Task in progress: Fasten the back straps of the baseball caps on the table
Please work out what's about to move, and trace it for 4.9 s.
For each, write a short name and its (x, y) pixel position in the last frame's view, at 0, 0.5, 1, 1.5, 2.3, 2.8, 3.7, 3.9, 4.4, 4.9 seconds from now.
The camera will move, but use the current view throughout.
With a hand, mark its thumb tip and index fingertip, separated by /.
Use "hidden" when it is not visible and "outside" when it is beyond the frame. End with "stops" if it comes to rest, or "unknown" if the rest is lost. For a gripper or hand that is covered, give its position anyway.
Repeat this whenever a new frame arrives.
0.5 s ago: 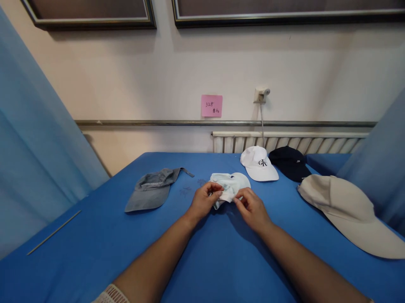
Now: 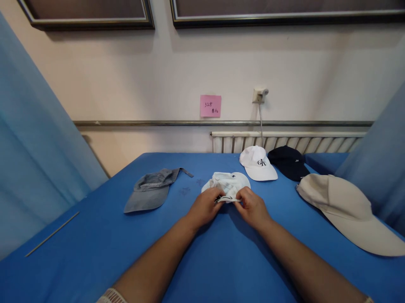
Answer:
light blue baseball cap: (227, 186) (226, 187) (232, 196) (230, 201) (235, 205) (235, 205) (234, 207) (234, 208) (228, 206) (228, 211)
left hand: (225, 202)/(227, 199) (225, 203)/(230, 205) (225, 208)/(232, 199) (219, 197)/(217, 199) (223, 211)/(223, 204) (223, 214)/(224, 214) (216, 202)/(214, 197) (218, 202)/(215, 203) (217, 194)/(216, 185) (223, 197)/(228, 192)
right hand: (237, 202)/(237, 202) (242, 200)/(242, 199) (253, 203)/(246, 202) (241, 198)/(241, 197) (245, 190)/(244, 198) (244, 191)/(244, 193) (248, 192)/(249, 194) (247, 192)/(249, 194) (241, 197)/(243, 201) (243, 198)/(239, 200)

